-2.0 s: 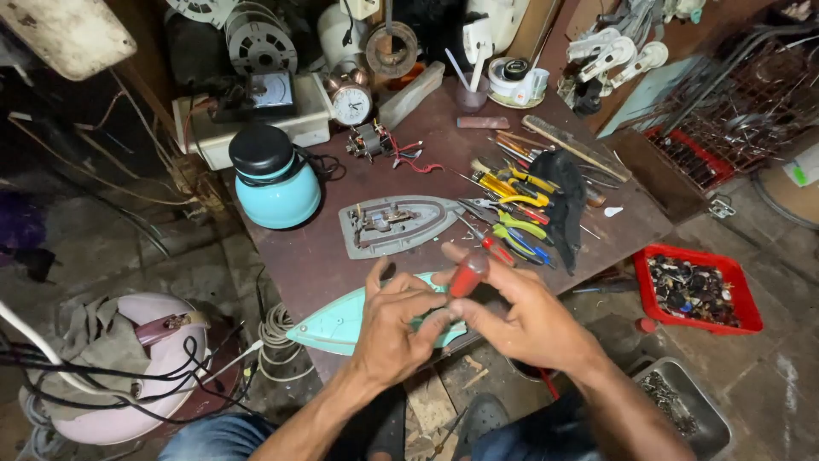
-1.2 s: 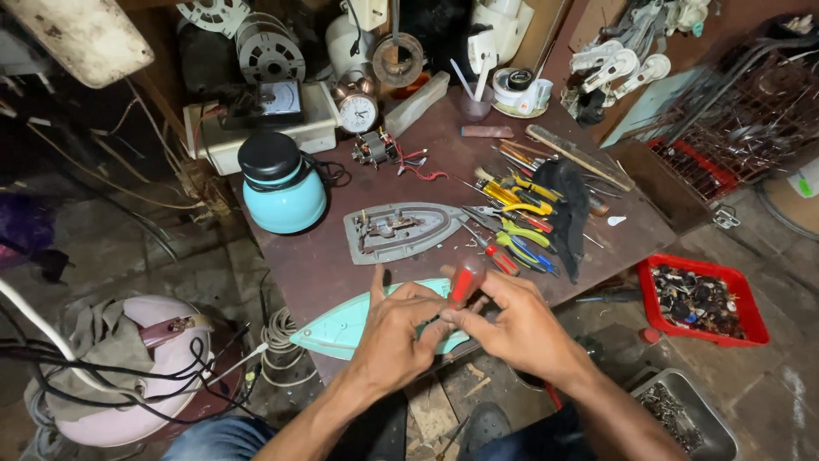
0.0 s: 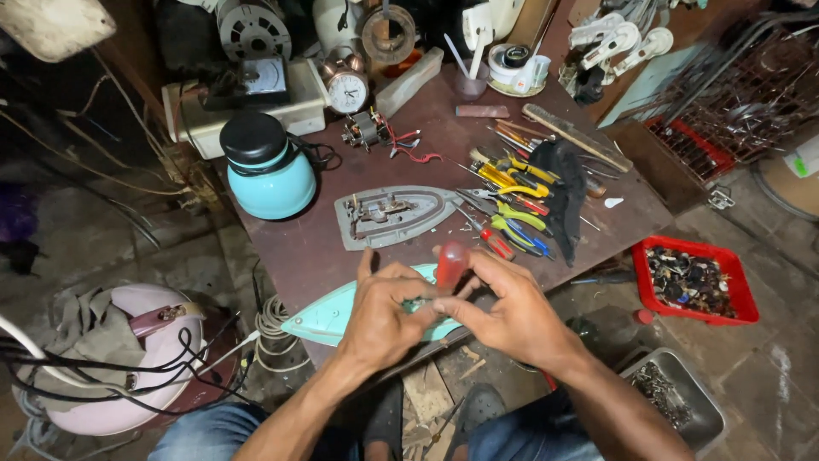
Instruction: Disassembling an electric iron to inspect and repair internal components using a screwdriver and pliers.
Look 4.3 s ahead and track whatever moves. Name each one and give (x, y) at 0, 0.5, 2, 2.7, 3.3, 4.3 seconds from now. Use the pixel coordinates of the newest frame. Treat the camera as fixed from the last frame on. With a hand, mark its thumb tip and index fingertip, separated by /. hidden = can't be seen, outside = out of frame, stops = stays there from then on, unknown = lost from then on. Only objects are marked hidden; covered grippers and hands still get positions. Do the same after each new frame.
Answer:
mint green iron body: (358, 311) (358, 314) (391, 307) (388, 305) (392, 304) (396, 313)
large red-handled screwdriver: (447, 277) (448, 276) (466, 235) (451, 221) (475, 228) (454, 248)
left hand: (447, 305)/(444, 302) (458, 305)/(445, 296) (404, 359)/(410, 271) (406, 355)/(412, 271) (403, 356)/(414, 270) (439, 277)/(461, 253)
right hand: (431, 307)/(435, 274) (435, 304)/(435, 265) (461, 266)/(492, 196) (470, 217)/(456, 220) (484, 213)/(468, 254) (460, 248)/(441, 222)

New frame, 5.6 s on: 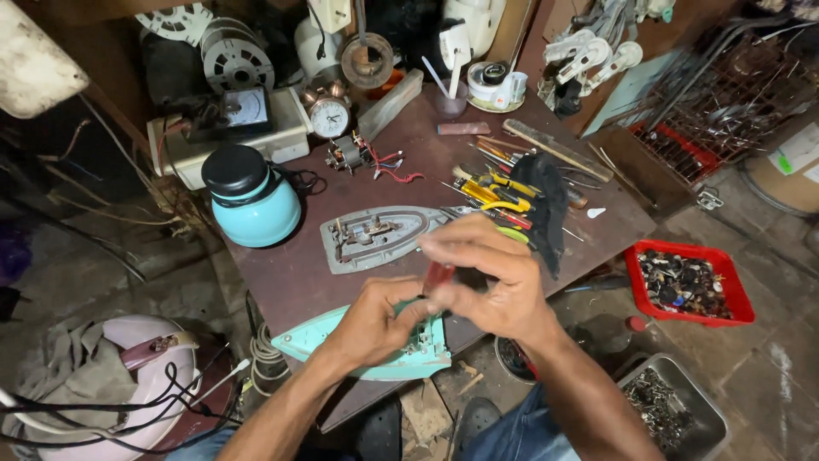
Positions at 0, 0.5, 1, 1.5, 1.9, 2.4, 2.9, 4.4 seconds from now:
large red-handled screwdriver: (434, 284) (436, 284) (435, 282) (426, 279) (429, 274) (433, 267) (434, 270) (459, 254)
left hand: (441, 306)/(451, 306) (449, 310)/(437, 304) (441, 304)/(448, 293) (451, 307)/(438, 301) (444, 307)/(435, 297) (432, 305)/(438, 301) (441, 300)/(431, 286) (324, 382)/(314, 295)
right hand: (429, 296)/(425, 252) (432, 278)/(433, 254) (445, 274)/(429, 250) (435, 267)/(426, 246) (421, 272)/(421, 242) (417, 274)/(420, 221) (411, 281)/(429, 207) (447, 271)/(438, 245)

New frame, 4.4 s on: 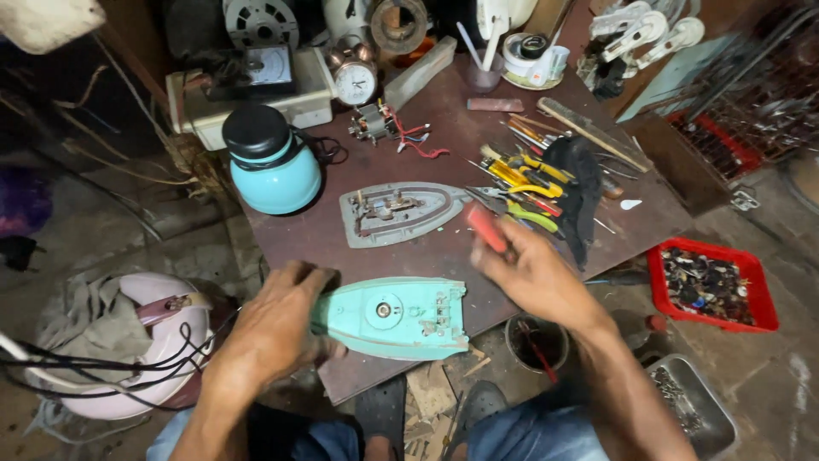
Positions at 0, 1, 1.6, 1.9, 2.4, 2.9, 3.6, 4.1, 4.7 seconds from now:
mint green iron body: (381, 318) (383, 234) (402, 252) (405, 258) (389, 236) (371, 237) (378, 242) (384, 246) (388, 245)
large red-handled screwdriver: (488, 236) (484, 216) (488, 233) (483, 239) (504, 215) (511, 211) (467, 248) (468, 236) (470, 233)
left hand: (338, 357)/(332, 268) (340, 274)/(307, 245) (338, 275)/(328, 283) (352, 292)/(341, 283) (338, 257)/(315, 238) (325, 244)/(307, 243) (345, 262)/(320, 263) (362, 277)/(328, 276) (361, 275)/(328, 270)
right hand: (474, 253)/(466, 225) (457, 221)/(467, 217) (465, 264)/(466, 243) (469, 274)/(474, 252) (471, 234)/(478, 211) (502, 207)/(494, 196) (439, 254)/(461, 276) (441, 254)/(458, 261) (450, 253)/(456, 254)

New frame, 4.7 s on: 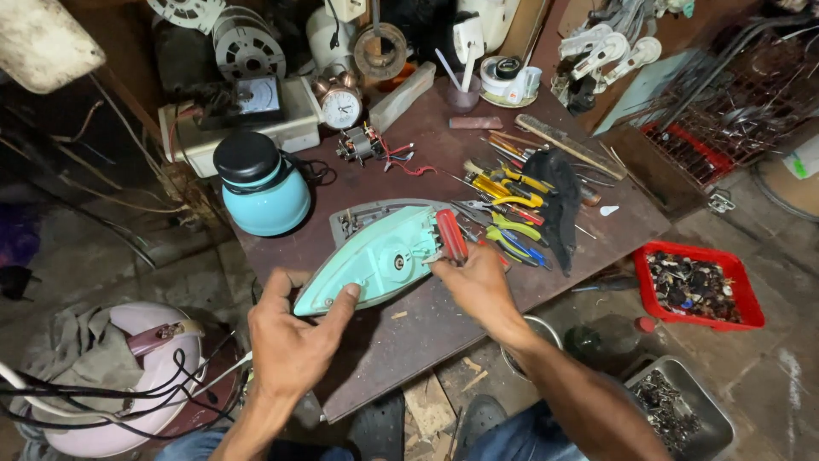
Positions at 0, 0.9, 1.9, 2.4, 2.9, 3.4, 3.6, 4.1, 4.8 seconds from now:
mint green iron body: (375, 260) (368, 263) (364, 282) (360, 277) (333, 275) (334, 260) (337, 260) (354, 263) (396, 276)
large red-handled screwdriver: (454, 246) (457, 246) (443, 253) (488, 229) (496, 297) (465, 295) (454, 313) (458, 318) (474, 314)
left hand: (350, 290)/(318, 287) (339, 303)/(304, 298) (387, 315)/(347, 284) (365, 311)/(324, 290) (334, 301)/(300, 283) (328, 293)/(290, 258) (326, 295)/(289, 263) (342, 296)/(305, 266) (373, 308)/(344, 285)
right hand: (436, 266)/(442, 267) (441, 270)/(436, 267) (423, 272)/(431, 268) (465, 247)/(464, 230) (479, 316)/(454, 292) (460, 287)/(450, 260) (443, 297)/(431, 292) (444, 297)/(435, 300) (442, 278)/(449, 284)

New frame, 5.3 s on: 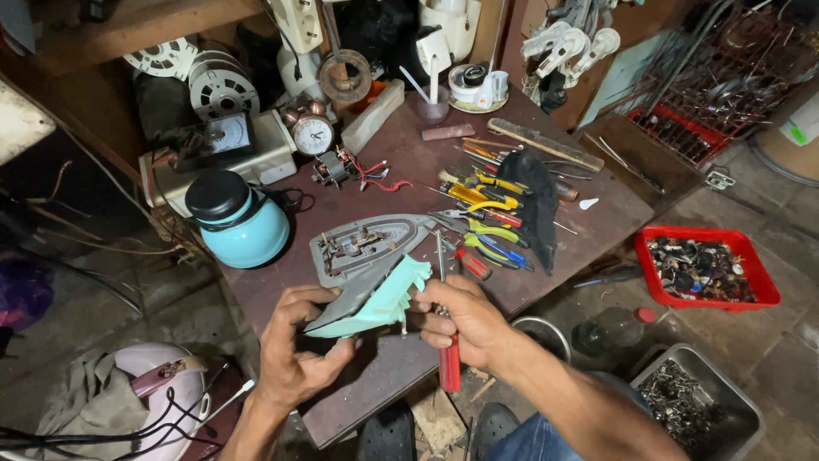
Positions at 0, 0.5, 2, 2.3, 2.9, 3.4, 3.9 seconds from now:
mint green iron body: (371, 298) (355, 290) (361, 287) (355, 286) (362, 284) stops
large red-handled screwdriver: (447, 323) (448, 317) (436, 304) (419, 289) (421, 284) (422, 287) (445, 292)
left hand: (351, 336)/(316, 317) (351, 332)/(315, 300) (341, 319)/(279, 303) (347, 319)/(305, 306) (357, 320)/(324, 298) (365, 326)/(337, 311) (365, 324)/(337, 310)
right hand: (414, 294)/(431, 307) (414, 277)/(409, 289) (417, 299)/(416, 297) (427, 303)/(414, 274) (418, 290)/(409, 270) (419, 290)/(411, 287) (418, 289)/(408, 264)

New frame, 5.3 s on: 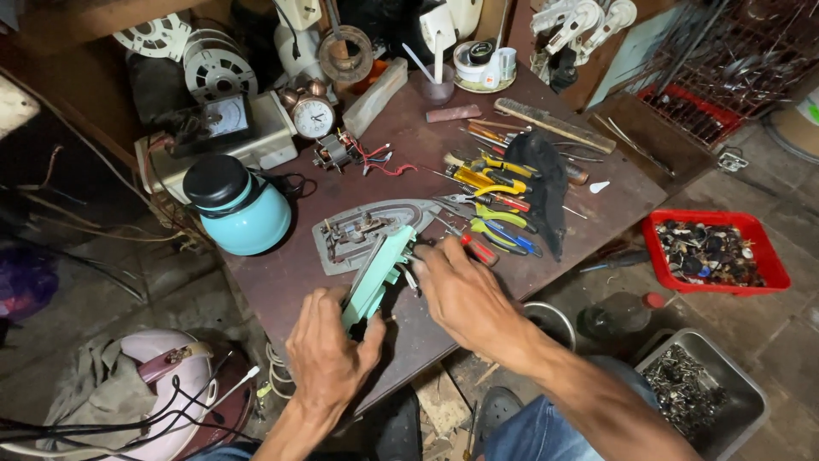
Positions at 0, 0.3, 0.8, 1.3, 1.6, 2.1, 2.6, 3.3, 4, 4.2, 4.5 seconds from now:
mint green iron body: (376, 275) (376, 277) (368, 306) (373, 320) (361, 329) (346, 342) (323, 352) (351, 333) (358, 322) (367, 324) (361, 331)
large red-handled screwdriver: (448, 277) (478, 275) (466, 246) (441, 227) (418, 257) (350, 292) (267, 322) (235, 346) (239, 333) (225, 361) (231, 359)
left hand: (375, 314)/(347, 300) (374, 316)/(346, 299) (364, 325)/(342, 289) (361, 325)/(361, 290) (328, 306)/(319, 271) (328, 347)/(332, 344) (289, 365)/(292, 363) (319, 400)/(309, 337) (313, 370)/(322, 343) (327, 375)/(316, 348) (328, 382)/(314, 350)
right hand: (419, 269)/(416, 252) (441, 263)/(439, 267) (453, 230)/(464, 225) (446, 225)/(439, 227) (424, 287)/(407, 250) (341, 309)/(340, 250) (256, 336)/(256, 282) (215, 355)/(209, 280) (253, 300)/(259, 331) (195, 338)/(226, 383) (229, 308)/(202, 311)

